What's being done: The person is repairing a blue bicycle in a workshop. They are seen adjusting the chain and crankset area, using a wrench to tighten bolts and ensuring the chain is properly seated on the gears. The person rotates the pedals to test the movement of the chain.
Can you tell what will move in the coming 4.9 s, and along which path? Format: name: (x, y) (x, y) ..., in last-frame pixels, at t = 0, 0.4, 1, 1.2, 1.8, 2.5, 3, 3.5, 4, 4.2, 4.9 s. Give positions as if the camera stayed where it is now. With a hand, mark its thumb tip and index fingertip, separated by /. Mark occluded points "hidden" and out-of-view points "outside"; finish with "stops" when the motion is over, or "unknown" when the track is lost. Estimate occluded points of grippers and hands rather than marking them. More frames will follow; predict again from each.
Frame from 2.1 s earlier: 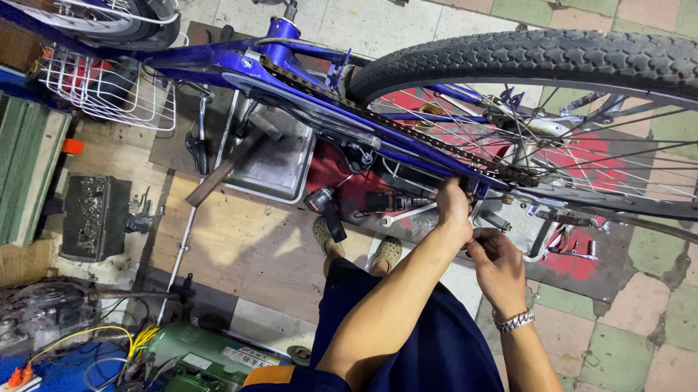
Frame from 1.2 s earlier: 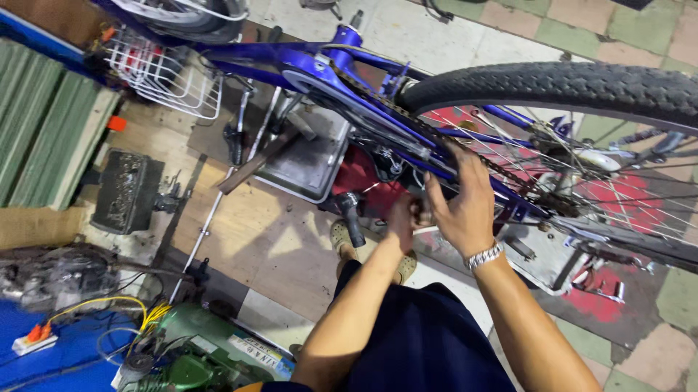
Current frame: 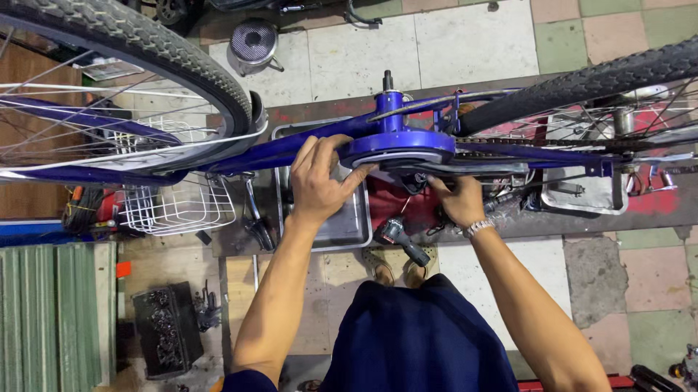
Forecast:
blue and white chain guard: (409, 152) (408, 154) (479, 171) (559, 190) (349, 251) (349, 240) (359, 223) stops
crank arm with chainring: (401, 168) (401, 168) (401, 168) (401, 168) (401, 168) (401, 168) (410, 151) (437, 143) (423, 138) (419, 142) (434, 129)
left hand: (376, 164)/(347, 140) (390, 167)/(352, 155) (470, 198)/(446, 182) (555, 212)/(534, 194) (323, 281)/(305, 271) (326, 212)/(321, 205) (386, 142)/(367, 132) (425, 121)/(396, 125) (405, 123)/(384, 123) (402, 129)/(385, 131) (402, 131)/(390, 119)
right hand: (431, 180)/(439, 180) (432, 174)/(439, 167) (495, 179)/(501, 172) (517, 187)/(520, 179) (383, 228)/(395, 213) (358, 204)/(367, 197) (427, 174)/(411, 161) (444, 160)/(425, 147) (452, 165)/(437, 154) (453, 165)/(439, 156) (458, 162)/(439, 158)

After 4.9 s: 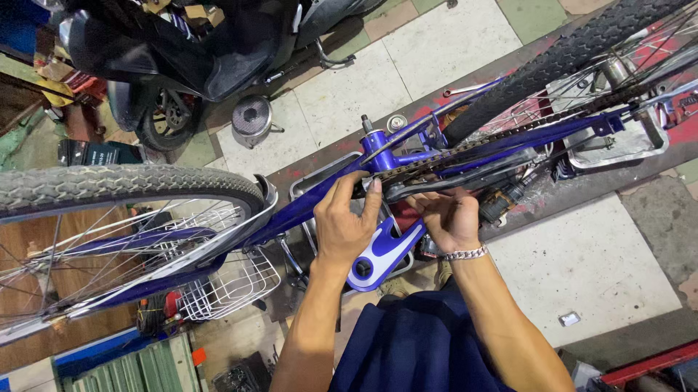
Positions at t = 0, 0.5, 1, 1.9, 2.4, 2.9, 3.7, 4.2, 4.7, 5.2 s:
crank arm with chainring: (395, 187) (393, 186) (398, 188) (405, 193) (408, 195) (407, 199) (410, 209) (407, 213) stops
bicycle chain: (474, 146) (474, 146) (475, 151) (496, 150) (473, 153) (478, 147) (485, 155) (480, 158) (486, 160) (478, 158)
left hand: (378, 182)/(364, 173) (373, 184)/(363, 173) (398, 185)/(380, 169) (451, 160)/(436, 158) (397, 189)/(383, 183) (389, 192)/(377, 186) (393, 204)/(381, 199) (392, 207)/(380, 202) (392, 208)/(380, 204) (404, 212)/(392, 196)
right hand: (452, 181)/(432, 184) (445, 184)/(429, 180) (415, 189)/(411, 186) (392, 194)/(384, 183) (421, 189)/(417, 184) (424, 188)/(423, 186) (423, 191)/(421, 189) (435, 190)/(429, 181) (426, 188)/(423, 186) (416, 189)/(415, 186)

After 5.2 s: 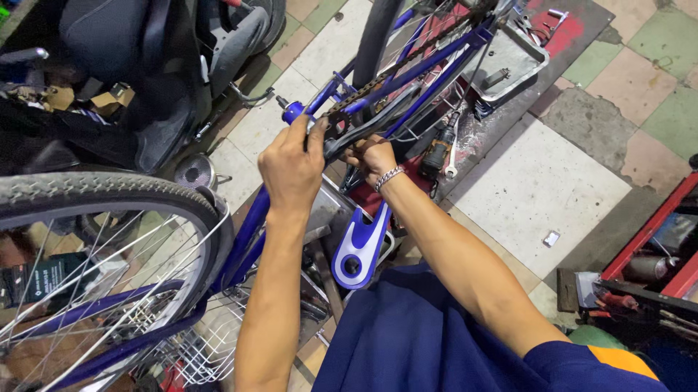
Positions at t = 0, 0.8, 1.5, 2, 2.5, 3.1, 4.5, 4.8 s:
crank arm with chainring: (336, 139) (332, 138) (327, 139) (330, 132) (329, 128) (324, 129) (331, 142) (325, 138)
bicycle chain: (382, 78) (379, 76) (385, 69) (367, 83) (349, 95) (342, 94) (330, 95) (326, 91)
left hand: (322, 120)/(309, 115) (306, 144)/(299, 135) (308, 135)/(300, 129) (311, 132)/(303, 126) (309, 130)/(303, 123) (324, 156)/(294, 157) (382, 102)/(380, 101) (381, 84)/(389, 84)
right hand: (353, 139)/(351, 137) (355, 142)/(352, 136) (378, 147)/(378, 141) (385, 82)/(378, 40) (356, 107)/(361, 77) (349, 100)/(355, 82) (357, 87)/(329, 83) (342, 80)/(328, 74)

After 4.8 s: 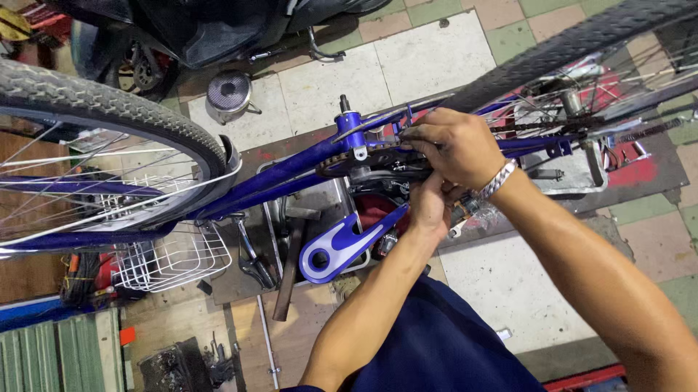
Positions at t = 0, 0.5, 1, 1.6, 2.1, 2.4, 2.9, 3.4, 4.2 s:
crank arm with chainring: (365, 169) (369, 171) (373, 174) (361, 164) (355, 170) (368, 186) (360, 179) (362, 173) (363, 170)
bicycle chain: (395, 146) (396, 148) (430, 148) (419, 152) (433, 158) (433, 158) (433, 158) (431, 152) (425, 152)
left hand: (447, 159)/(453, 162) (438, 159)/(454, 158) (434, 194)/(454, 191) (325, 180)/(327, 164) (312, 218)/(311, 199) (312, 270)/(312, 261) (286, 168)/(284, 152) (323, 161)/(320, 152) (333, 154)/(329, 151)
right hand: (416, 147)/(407, 134) (392, 129)/(397, 119) (499, 146)/(456, 173) (405, 134)/(405, 169) (254, 212)/(265, 207) (304, 228)/(309, 219) (379, 209)/(375, 206) (418, 167)/(414, 169) (413, 172)/(407, 168)

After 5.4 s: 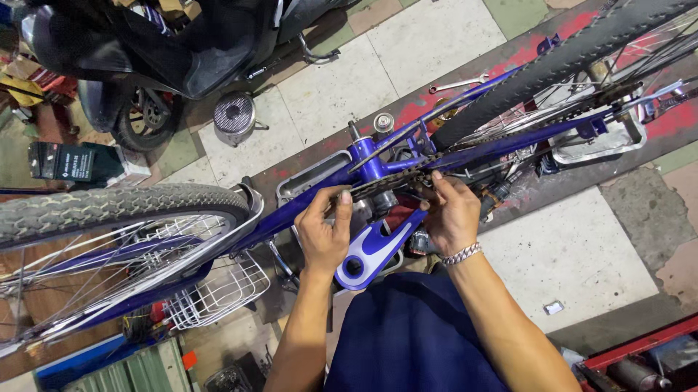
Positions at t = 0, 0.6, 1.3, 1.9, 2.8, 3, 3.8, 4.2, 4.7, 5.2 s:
bicycle chain: (442, 159) (447, 162) (447, 161) (441, 174) (445, 161) (423, 171) (440, 151) (432, 156) (436, 157) (438, 151)
left hand: (346, 195)/(344, 190) (347, 195)/(344, 192) (350, 196)/(349, 190) (349, 196)/(347, 193) (346, 200)/(340, 193) (346, 202)/(338, 195) (344, 198)/(339, 204) (340, 199)/(339, 205) (338, 198)/(340, 206) (351, 182)/(345, 198)
right hand: (437, 174)/(435, 178) (435, 176)/(431, 182) (436, 185)/(432, 184) (430, 198)/(424, 194) (444, 170)/(458, 147) (431, 178)/(429, 162) (415, 165)/(433, 180) (417, 163)/(417, 176) (428, 161)/(426, 172) (428, 157)/(424, 187)

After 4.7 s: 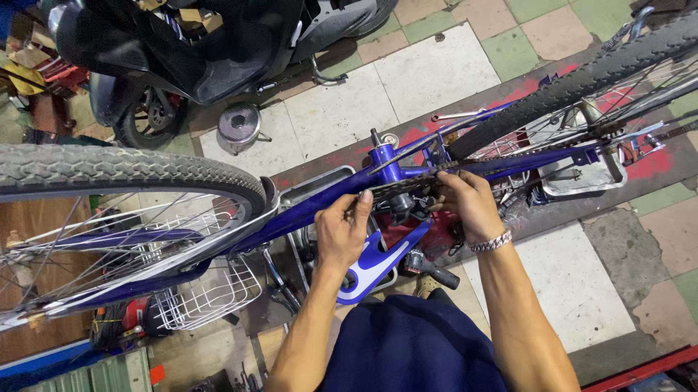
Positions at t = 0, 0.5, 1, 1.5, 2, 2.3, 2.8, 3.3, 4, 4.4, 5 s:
crank arm with chainring: (399, 196) (399, 194) (402, 193) (407, 198) (413, 202) (407, 201) (412, 209) (408, 200) (403, 194) stops
bicycle chain: (453, 169) (454, 163) (448, 164) (480, 147) (484, 141) (477, 154) (470, 160) stops
left hand: (369, 194)/(364, 204) (380, 181)/(369, 198) (381, 182)/(372, 185) (417, 180)/(418, 159) (422, 182)/(421, 162) (430, 183)/(411, 175) (430, 184)/(422, 170) (390, 212)/(391, 202) stops
right hand: (445, 172)/(442, 183) (443, 170)/(438, 197) (442, 178)/(428, 200) (409, 217)/(403, 209) (412, 215)/(409, 207) (406, 221)/(404, 200) (403, 215)/(408, 202) (403, 214)/(409, 201) (413, 208)/(424, 203) stops

